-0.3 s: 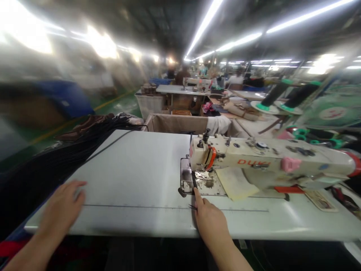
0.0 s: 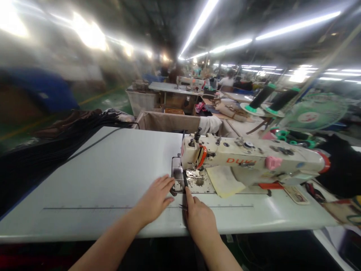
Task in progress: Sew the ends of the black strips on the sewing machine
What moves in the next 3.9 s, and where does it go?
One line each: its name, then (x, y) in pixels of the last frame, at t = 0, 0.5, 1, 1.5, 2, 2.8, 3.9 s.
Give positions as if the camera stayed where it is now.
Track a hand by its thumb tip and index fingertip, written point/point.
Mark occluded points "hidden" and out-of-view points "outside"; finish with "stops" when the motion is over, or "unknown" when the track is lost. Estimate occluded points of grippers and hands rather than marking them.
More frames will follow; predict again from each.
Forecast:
black strip: (186, 188) (189, 207) (187, 192) (183, 171) (182, 152) (181, 169) hidden
small thread snips: (184, 207) (220, 201) (226, 195) (227, 196) stops
left hand: (171, 195)/(175, 181) (185, 196)/(188, 185) (189, 202)/(186, 183) (186, 196)/(187, 184) (184, 193)/(187, 184) (182, 185)/(186, 177) unknown
right hand: (192, 207)/(186, 189) (212, 193)/(209, 196) (221, 189)/(221, 183) (221, 189)/(221, 185) (221, 189)/(220, 186) stops

